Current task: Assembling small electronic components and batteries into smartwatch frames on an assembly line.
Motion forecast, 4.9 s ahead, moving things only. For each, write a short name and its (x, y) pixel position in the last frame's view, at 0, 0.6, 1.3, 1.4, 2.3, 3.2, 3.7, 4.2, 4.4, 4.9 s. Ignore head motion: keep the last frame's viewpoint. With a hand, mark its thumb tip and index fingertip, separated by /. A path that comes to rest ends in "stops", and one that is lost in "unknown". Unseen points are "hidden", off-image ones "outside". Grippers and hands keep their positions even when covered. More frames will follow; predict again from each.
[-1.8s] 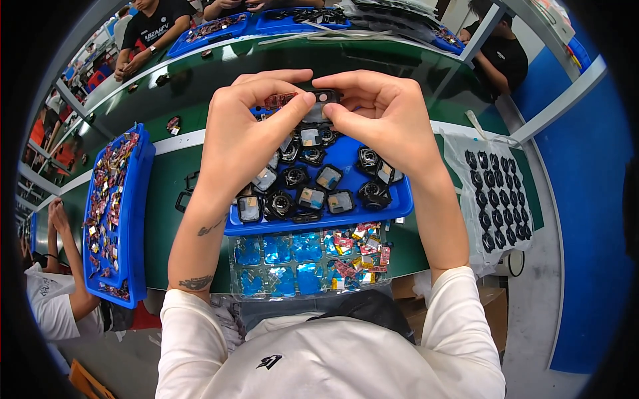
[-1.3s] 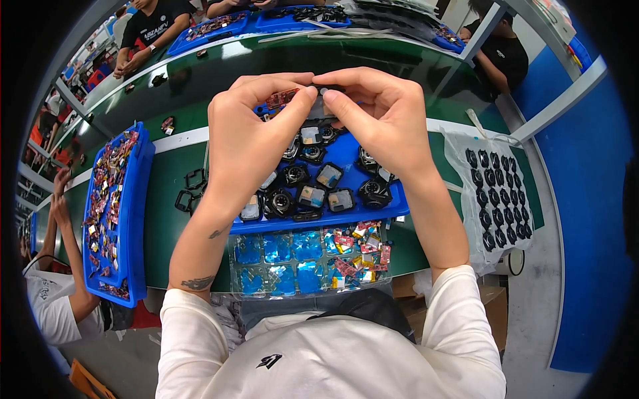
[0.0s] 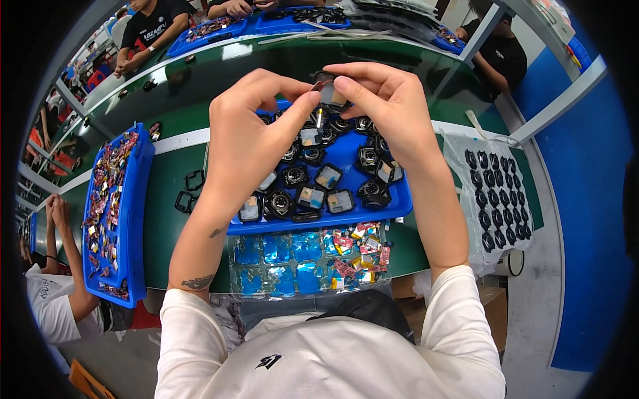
red circuit board with battery: (318, 88) (323, 90) (323, 90) (327, 89) (328, 86) (420, 89) (417, 95) (409, 108) stops
black smartwatch case: (332, 91) (334, 87) (328, 89) (330, 88) (329, 86) (423, 89) (419, 94) (410, 107) stops
red circuit board with battery: (342, 242) (342, 242) (342, 242) (342, 242) (342, 242) (342, 242) (342, 242) (342, 242) (341, 242) (337, 192)
red circuit board with battery: (359, 231) (359, 231) (359, 231) (359, 231) (359, 231) (359, 231) (359, 231) (349, 220) (345, 215) (332, 201)
left hand: (312, 98)/(307, 92) (319, 102)/(315, 92) (313, 99)/(307, 92) (314, 97)/(309, 90) (320, 93)/(309, 53) (279, 75)/(283, 69) (286, 75)/(284, 79) (266, 91)/(284, 100) (276, 96)/(276, 110) (323, 136)/(322, 132)
right hand: (336, 81)/(328, 72) (341, 82)/(336, 64) (335, 96)/(330, 76) (339, 95)/(334, 75) (341, 93)/(334, 66) (425, 83)/(428, 84) (416, 95)/(418, 95) (357, 254)/(360, 240) (353, 245)/(359, 239) (348, 184)/(341, 179)

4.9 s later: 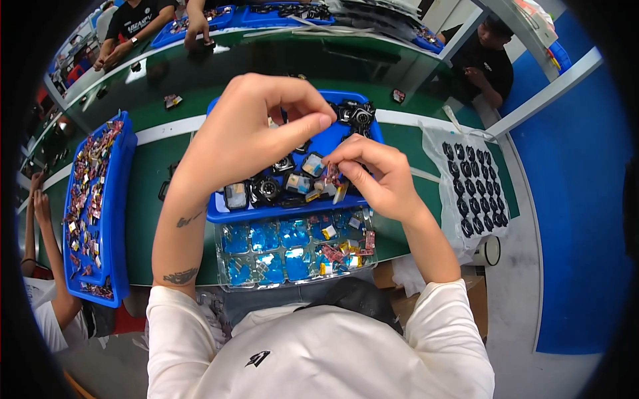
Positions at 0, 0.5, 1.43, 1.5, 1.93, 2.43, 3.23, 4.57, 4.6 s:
red circuit board with battery: (330, 174) (341, 137) (298, 74) (303, 76) (295, 73) (276, 85) (275, 77) (266, 78) (262, 77)
black smartwatch case: (296, 125) (296, 125) (296, 125) (296, 125) (296, 125) (296, 125) (296, 125) (295, 96) (293, 96)
red circuit board with battery: (323, 186) (312, 170) stops
left hand: (322, 119)/(320, 116) (322, 133)/(324, 127) (297, 75)/(290, 65) (298, 77)/(290, 69) (299, 73)/(292, 66) (307, 88)/(301, 85) (301, 78)/(302, 75) (300, 77)/(297, 77) (296, 75)/(293, 76)
right hand: (340, 168)/(333, 163) (349, 133)/(350, 122) (319, 71)/(319, 59) (316, 74)/(316, 61) (332, 73)/(327, 62) (327, 67)/(326, 56) (321, 67)/(317, 80) (290, 108)/(291, 99) (290, 104)/(289, 94)

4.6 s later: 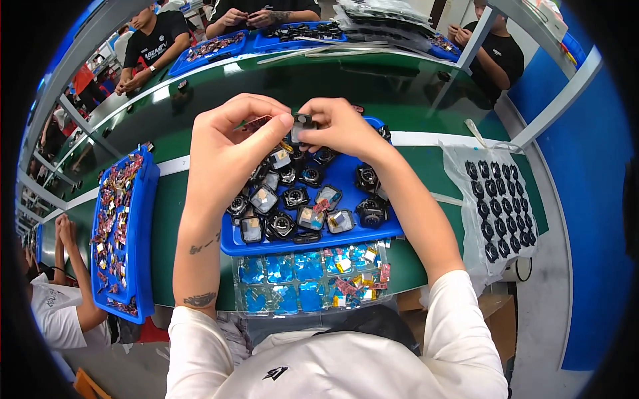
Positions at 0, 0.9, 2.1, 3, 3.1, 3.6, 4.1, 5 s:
red circuit board with battery: (256, 123) (255, 118) (257, 121) (287, 103) (292, 107) (296, 105) (300, 111) (394, 115)
black smartwatch case: (303, 128) (306, 116) (296, 122) (308, 104) (308, 106) (305, 105) (303, 107) (393, 115)
left hand: (290, 116)/(289, 115) (287, 114)/(286, 113) (279, 115)/(279, 114) (283, 113)/(274, 112) (289, 119)/(278, 119) (296, 114)/(284, 104) (296, 121)/(283, 110) (284, 110)/(282, 109)
right hand: (300, 136)/(300, 125) (300, 122)/(289, 107) (295, 116)/(284, 105) (312, 97)/(306, 86) (314, 98)/(307, 87) (310, 105)/(307, 92) (313, 112)/(316, 96) (414, 92)/(418, 96)

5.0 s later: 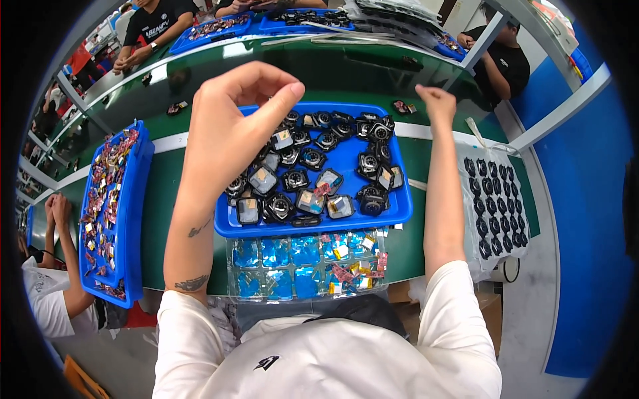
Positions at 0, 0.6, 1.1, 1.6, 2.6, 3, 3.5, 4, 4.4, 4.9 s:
red circuit board with battery: (323, 190) (316, 192) (314, 104) (323, 107) (331, 104) (335, 96) (294, 100) (283, 112) (282, 119) (277, 112)
left hand: (295, 89)/(291, 88) (296, 87)/(289, 85) (305, 97)/(300, 92) (311, 112)/(317, 100) (309, 98)/(299, 94) (314, 91)/(308, 80) (313, 105)/(311, 89) (323, 116)/(322, 112) (319, 125)/(321, 121) (311, 116)/(305, 113)
right hand: (416, 86)/(420, 91) (327, 183)/(319, 172) (325, 111)/(327, 106) (330, 109)/(329, 88) (326, 114)/(335, 103) (327, 113)/(336, 101) (338, 97)/(333, 86) (343, 102)/(343, 112) (348, 100)/(343, 116) (337, 175)/(339, 160)

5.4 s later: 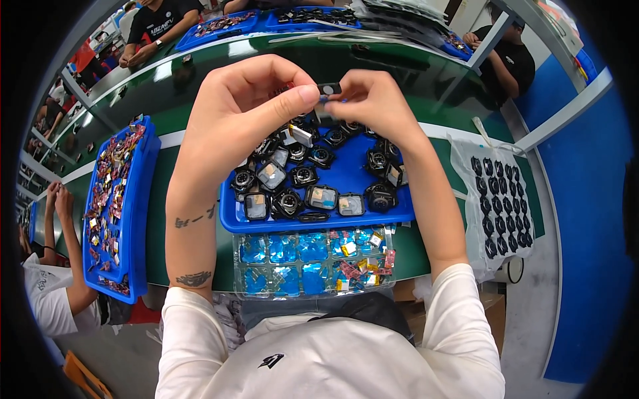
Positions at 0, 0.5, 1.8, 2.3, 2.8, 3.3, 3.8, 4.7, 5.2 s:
red circuit board with battery: (283, 91) (284, 90) (315, 74) (321, 77) (382, 60) (402, 99) (392, 101) stops
black smartwatch case: (329, 102) (325, 86) (338, 80) (336, 80) (387, 63) (405, 100) (393, 102) stops
red circuit board with battery: (350, 270) (350, 270) (350, 270) (350, 270) (350, 270) (350, 270) (357, 271) (327, 261) (339, 273)
left hand: (315, 97)/(312, 94) (312, 84)/(310, 83) (311, 84)/(305, 88) (322, 85)/(312, 84) (313, 79)/(304, 79) (344, 119)/(332, 121) (343, 272)/(346, 262) (320, 257)/(323, 251) (335, 283)/(333, 274)
right hand: (331, 110)/(327, 95) (330, 90)/(332, 80) (344, 65)/(341, 53) (337, 78)/(341, 64) (390, 58)/(391, 54) (408, 98)/(409, 100) (423, 67)/(420, 66) (341, 261)/(337, 249) (340, 277)/(334, 257)

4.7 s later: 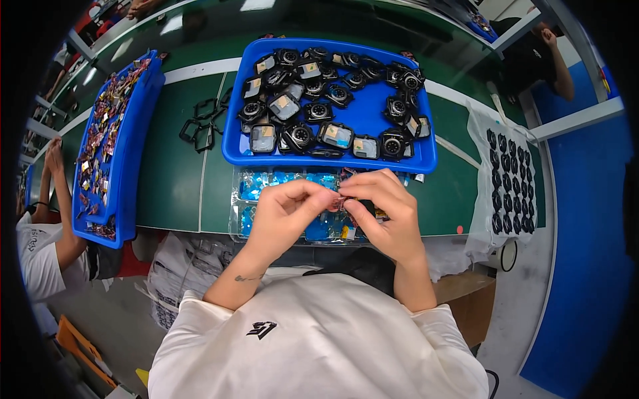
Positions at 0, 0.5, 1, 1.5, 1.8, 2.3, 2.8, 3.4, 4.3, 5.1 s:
red circuit board with battery: (338, 201) (351, 215) (375, 206) (360, 216) (343, 221) (322, 223) (328, 225) (312, 226) (328, 201) (324, 199)
black smartwatch case: (392, 145) (392, 145) (392, 145) (392, 145) (392, 145) (392, 145) (392, 145) (392, 143) (358, 206) (352, 207)
left hand: (329, 198)/(333, 193) (343, 228)/(342, 217) (339, 233)/(332, 229) (346, 229)/(340, 218) (343, 229)/(337, 223) (343, 228)/(341, 224) (349, 232)/(349, 228) (335, 233)/(335, 231) (343, 205)/(341, 200) (340, 200)/(337, 195)
right hand: (351, 206)/(349, 192) (350, 223)/(345, 200) (374, 210)/(379, 207) (358, 223)/(362, 214) (357, 220)/(364, 213) (364, 222)/(368, 209) (365, 217)/(370, 210) (403, 149)/(413, 136) (350, 208)/(343, 187) (352, 206)/(342, 183)

